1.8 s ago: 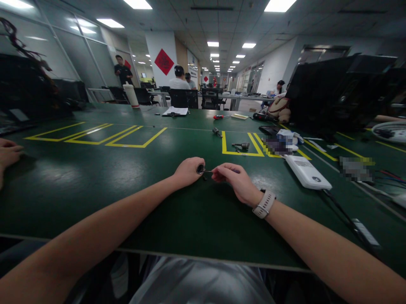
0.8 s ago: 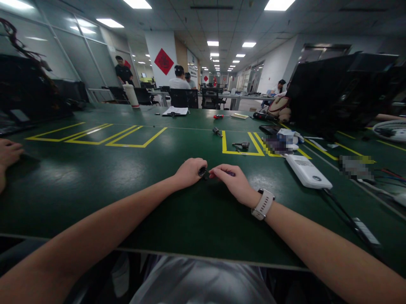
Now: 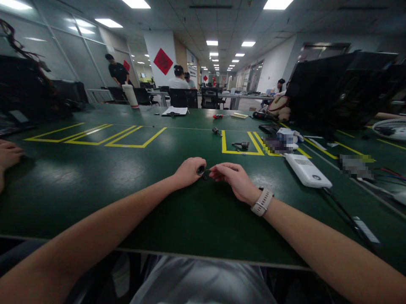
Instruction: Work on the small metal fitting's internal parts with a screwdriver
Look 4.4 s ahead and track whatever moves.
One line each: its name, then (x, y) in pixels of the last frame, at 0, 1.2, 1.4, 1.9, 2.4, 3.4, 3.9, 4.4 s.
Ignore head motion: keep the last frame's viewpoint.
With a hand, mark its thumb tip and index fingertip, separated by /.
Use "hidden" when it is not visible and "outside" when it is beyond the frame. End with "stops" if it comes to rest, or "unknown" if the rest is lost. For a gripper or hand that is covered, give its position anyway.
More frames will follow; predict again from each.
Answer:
purple-handled screwdriver: (221, 171) (221, 171) (223, 171) (224, 170) (227, 169) (225, 171) (226, 172) (231, 168)
right hand: (216, 165)/(212, 170) (221, 163)/(217, 169) (222, 164)/(218, 171) (219, 165)/(218, 173) (220, 163)/(221, 171) (216, 165)/(213, 174) (214, 170)/(213, 174) (221, 161)/(225, 170)

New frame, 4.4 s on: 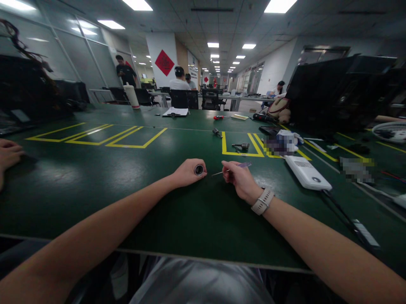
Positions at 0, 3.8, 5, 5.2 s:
left hand: (206, 175)/(205, 174) (208, 172)/(206, 170) (206, 171)/(208, 158) (209, 172)/(209, 160)

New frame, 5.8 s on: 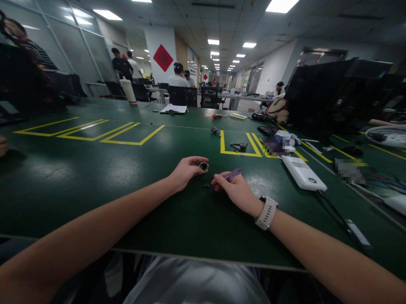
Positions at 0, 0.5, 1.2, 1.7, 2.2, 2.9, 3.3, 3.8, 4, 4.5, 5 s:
purple-handled screwdriver: (226, 178) (228, 176) (221, 181) (217, 188) (215, 190) (217, 185) (229, 175) (227, 179) (222, 181) (226, 179) (224, 181)
left hand: (205, 172)/(208, 161) (207, 172)/(209, 162) (208, 171)/(211, 164) (207, 171)/(212, 163) (208, 170)/(213, 162) (207, 170)/(212, 164) (206, 168)/(203, 155) (206, 161)/(205, 153) (206, 164)/(206, 154) (209, 169)/(210, 162) (209, 168)/(212, 165)
right hand: (214, 175)/(213, 186) (216, 173)/(213, 173) (214, 179)/(207, 175) (213, 186)/(203, 179) (212, 187)/(205, 183) (213, 182)/(204, 180) (218, 172)/(216, 179) (218, 180)/(215, 187) (217, 178)/(213, 185) (218, 176)/(213, 174) (216, 178)/(211, 177)

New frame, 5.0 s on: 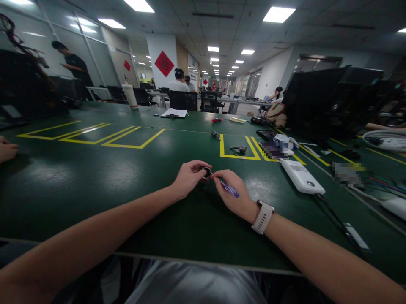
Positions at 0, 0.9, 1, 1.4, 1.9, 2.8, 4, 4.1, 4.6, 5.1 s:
small round metal fitting: (207, 173) (202, 158) (202, 158) (201, 160) (207, 167) (208, 173) (200, 171) (200, 173) (202, 177) (201, 177)
left hand: (209, 171)/(212, 168) (204, 162)/(200, 154) (203, 162)/(200, 154) (202, 163)/(201, 155) (208, 170)/(208, 162) (209, 172)/(213, 167) (206, 178)/(202, 169) (207, 177)/(201, 171) (207, 180)/(204, 179) (206, 180)/(206, 180)
right hand: (216, 181)/(211, 180) (213, 181)/(212, 185) (213, 183)/(212, 188) (216, 185)/(215, 190) (220, 179)/(217, 180) (216, 184)/(212, 184) (217, 178)/(215, 177) (217, 177)/(214, 176) (217, 183)/(210, 182) (219, 173)/(214, 176)

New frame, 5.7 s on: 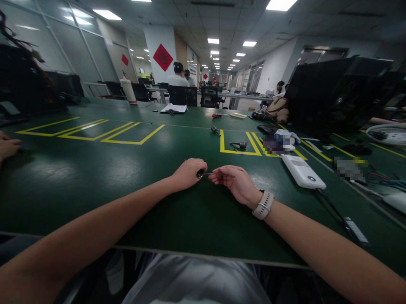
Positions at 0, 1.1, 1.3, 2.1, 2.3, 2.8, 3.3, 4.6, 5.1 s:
small round metal fitting: (200, 173) (199, 169) (200, 172) (199, 172) (199, 171) (199, 172) (201, 174) (195, 156) (192, 154)
purple-handled screwdriver: (221, 175) (222, 175) (220, 177) (220, 174) (221, 174) (222, 174) (223, 173) (206, 183) (218, 192)
left hand: (202, 173)/(203, 176) (203, 172)/(201, 172) (203, 173)/(202, 174) (204, 174)/(202, 175) (204, 173)/(202, 174) (203, 173)/(202, 174) (201, 173)/(203, 176) (201, 160)/(197, 155) (202, 161)/(199, 151)
right hand: (219, 169)/(215, 172) (214, 172)/(206, 174) (212, 174)/(206, 176) (219, 169)/(213, 173) (220, 168)/(215, 173) (215, 171)/(208, 174) (216, 168)/(210, 171) (201, 190)/(194, 180) (209, 193)/(203, 194)

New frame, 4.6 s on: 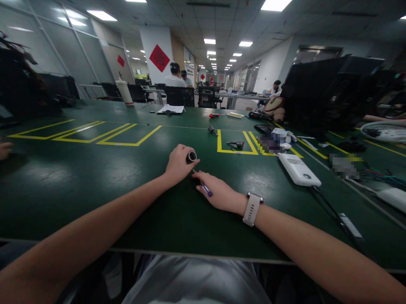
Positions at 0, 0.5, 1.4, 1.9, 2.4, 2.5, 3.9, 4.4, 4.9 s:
small round metal fitting: (192, 156) (188, 155) (197, 159) (197, 160) (197, 161) (197, 161) (197, 162) (197, 162) (200, 163)
purple-handled screwdriver: (202, 183) (214, 192) (224, 175) (224, 176) (227, 176) (227, 176) (223, 179) (220, 181) (220, 180)
left hand: (197, 160)/(194, 155) (199, 161)/(195, 152) (198, 164)/(201, 153) (197, 165)/(201, 153) (197, 166)/(201, 155) (197, 166)/(201, 154) (197, 167)/(202, 155) (197, 167)/(202, 156) (202, 167)/(204, 157)
right hand: (198, 190)/(190, 180) (205, 193)/(199, 194) (211, 174)/(214, 187) (214, 173)/(211, 184) (217, 180)/(211, 188) (217, 180)/(211, 187) (216, 182)/(212, 187) (213, 183)/(208, 187) (214, 180)/(205, 176)

